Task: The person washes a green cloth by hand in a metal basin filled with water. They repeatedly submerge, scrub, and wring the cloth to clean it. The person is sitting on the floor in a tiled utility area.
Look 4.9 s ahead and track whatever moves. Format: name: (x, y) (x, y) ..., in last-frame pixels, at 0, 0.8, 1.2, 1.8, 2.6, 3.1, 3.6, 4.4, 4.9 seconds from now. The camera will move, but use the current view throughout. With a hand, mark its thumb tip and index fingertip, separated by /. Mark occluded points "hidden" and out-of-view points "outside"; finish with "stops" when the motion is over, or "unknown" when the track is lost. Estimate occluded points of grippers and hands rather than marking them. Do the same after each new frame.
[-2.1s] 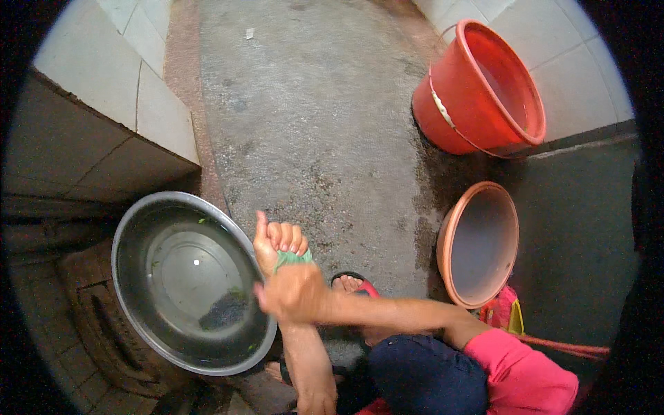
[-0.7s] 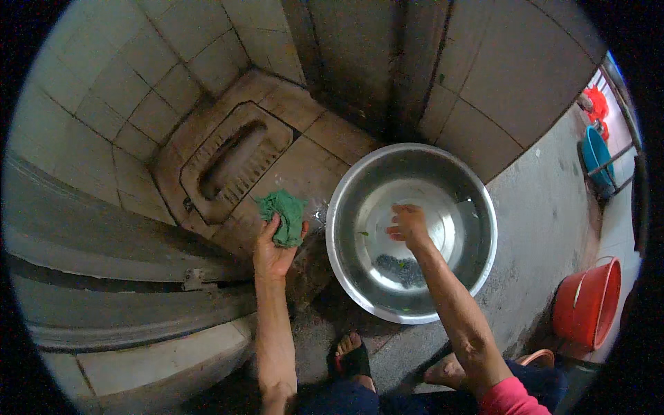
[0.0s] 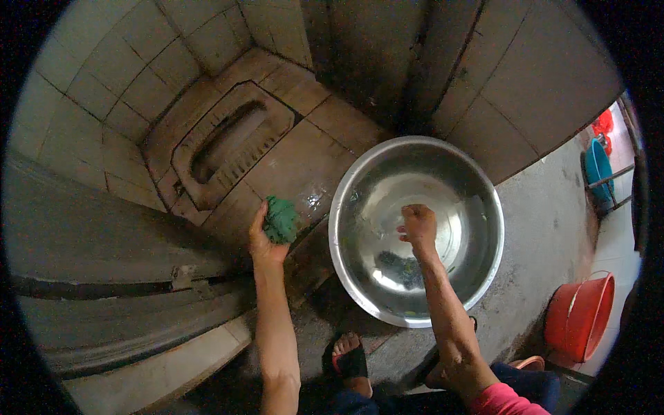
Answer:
green cloth: (280, 220) (291, 216) (274, 239) (269, 250) (263, 263) (358, 201) (525, 251) (501, 287) (518, 271)
left hand: (262, 203)/(274, 199) (275, 220)/(272, 207) (257, 223)/(280, 215) (251, 229)/(265, 228) (251, 232)/(265, 227) (344, 142)/(353, 142) (530, 223)/(525, 242) (502, 256)/(501, 263) (517, 240)/(519, 251)
right hand: (402, 208)/(398, 213) (296, 177)/(297, 186) (256, 240)/(263, 236) (252, 239)/(262, 237) (251, 245)/(253, 236) (378, 135)/(374, 165) (533, 250)/(527, 259) (521, 254)/(513, 266) (530, 253)/(521, 266)

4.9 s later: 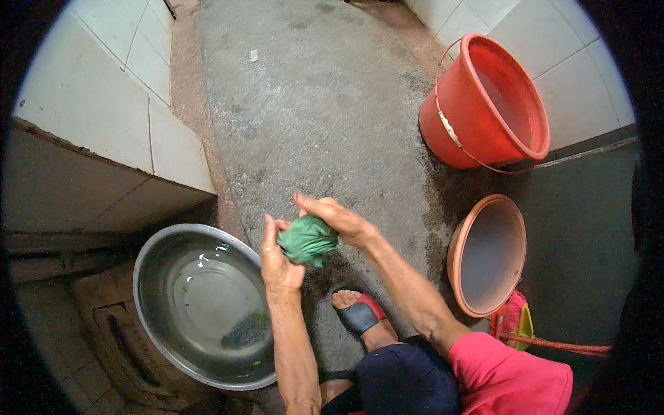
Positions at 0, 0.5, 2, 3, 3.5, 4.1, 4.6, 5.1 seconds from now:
green cloth: (306, 240) (318, 257) (300, 235) (303, 256) (305, 213) (309, 224) (311, 234) (303, 238)
left hand: (267, 219)/(282, 226) (294, 223)/(306, 223) (239, 247)/(288, 215) (271, 218)/(287, 222) (270, 229)/(280, 223) (274, 228)/(287, 236) (284, 239)/(274, 218) (247, 232)/(258, 217)
right hand: (297, 204)/(308, 223) (294, 207)/(305, 215) (340, 196)/(336, 196) (269, 203)/(289, 211) (317, 184)/(313, 180) (275, 241)/(285, 247) (335, 204)/(326, 205) (329, 196)/(315, 199)

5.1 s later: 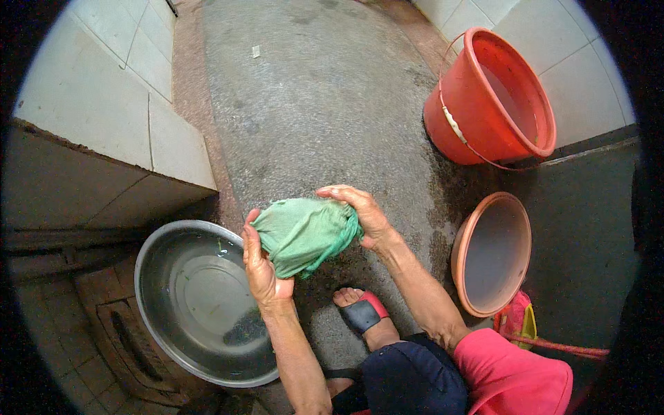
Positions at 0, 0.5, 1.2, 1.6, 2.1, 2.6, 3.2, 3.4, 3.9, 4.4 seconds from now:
green cloth: (304, 234) (330, 219) (275, 271) (310, 250) (292, 235) (327, 244) (319, 269) (325, 245) (295, 240) (279, 247)
left hand: (247, 228)/(259, 213) (305, 243)/(301, 249) (269, 226)/(282, 228) (287, 225)/(303, 226) (238, 234)/(251, 221) (286, 230)/(301, 225) (287, 225)/(299, 223) (306, 235)/(317, 230) (246, 237)/(259, 227) (273, 221)/(285, 217)
right hand: (330, 193)/(316, 196) (338, 173)/(327, 172) (278, 236)/(287, 247) (291, 207)/(304, 224) (323, 225)/(320, 219) (278, 231)/(288, 234) (285, 205)/(291, 222) (298, 176)/(307, 201) (323, 227)/(314, 222) (277, 236)/(285, 238)

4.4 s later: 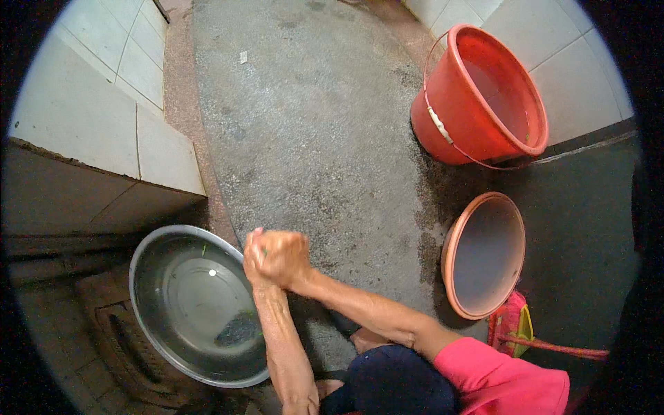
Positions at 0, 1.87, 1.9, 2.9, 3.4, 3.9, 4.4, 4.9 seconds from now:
green cloth: (264, 252) (311, 213) (310, 208) (214, 193) (264, 203) (256, 221) (281, 226) (300, 230)
left hand: (257, 227)/(269, 222) (273, 252)/(269, 231) (270, 251)/(265, 233) (165, 154)/(162, 121) (230, 221)/(273, 205) (236, 208)/(260, 214) (266, 216)/(285, 220) (256, 213)/(267, 214)
right hand: (260, 241)/(269, 243) (339, 154)/(318, 166) (343, 148)/(321, 160) (205, 182)/(216, 181) (282, 184)/(263, 180) (273, 245)/(273, 232) (275, 212)/(289, 229) (290, 215)/(292, 218)

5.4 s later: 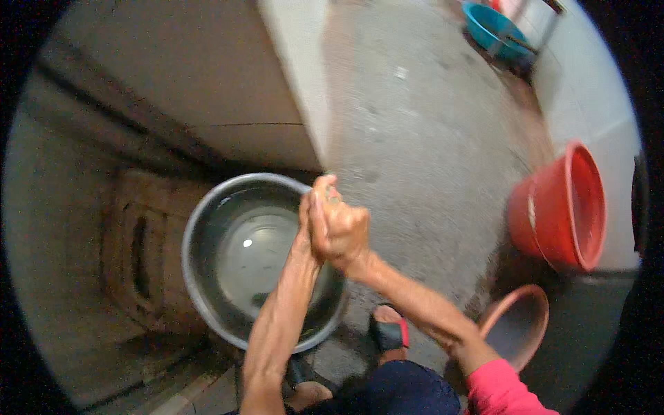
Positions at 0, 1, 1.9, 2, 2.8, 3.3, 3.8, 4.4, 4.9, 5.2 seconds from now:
green cloth: (332, 197) (194, 291) (183, 299) (181, 303) (184, 309) (186, 312) (157, 311) (144, 312) (144, 275) (316, 237)
left hand: (318, 176)/(331, 188) (185, 296)/(189, 288) (180, 304)/(175, 296) (174, 305)/(172, 297) (175, 320)/(180, 311) (169, 312)/(179, 306) (142, 315)/(144, 307) (124, 312)/(127, 314) (104, 272)/(112, 264) (263, 272)/(270, 260)
right hand: (312, 205)/(315, 210) (208, 263)/(209, 266) (170, 286)/(181, 279) (166, 285)/(174, 278) (181, 327)/(185, 316) (161, 283)/(167, 283) (165, 307)/(170, 301) (133, 302)/(139, 295) (172, 266)/(180, 252) (373, 220)/(359, 207)

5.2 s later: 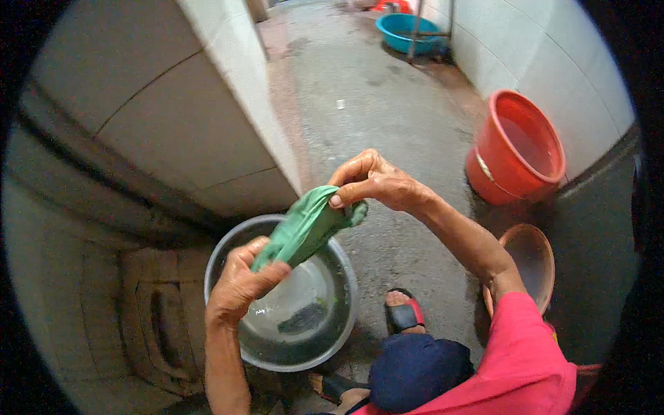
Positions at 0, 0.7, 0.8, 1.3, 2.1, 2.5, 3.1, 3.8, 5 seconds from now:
green cloth: (306, 226) (357, 209) (361, 208) (377, 215) (296, 249) (222, 329) (217, 342) (212, 355) (199, 366)
left hand: (279, 260)/(281, 256) (311, 211)/(315, 202) (315, 216)/(319, 210) (325, 209)/(362, 207) (272, 215)/(294, 229) (179, 325)/(189, 316) (208, 368)/(210, 358) (201, 375)/(205, 363) (187, 391)/(190, 388)
right hand: (336, 202)/(327, 200) (378, 169)/(381, 182) (381, 169)/(381, 180) (392, 258)/(381, 248) (272, 293)/(278, 289) (183, 349)/(188, 348) (209, 370)/(206, 362) (209, 347)/(221, 343) (209, 347)/(203, 342)

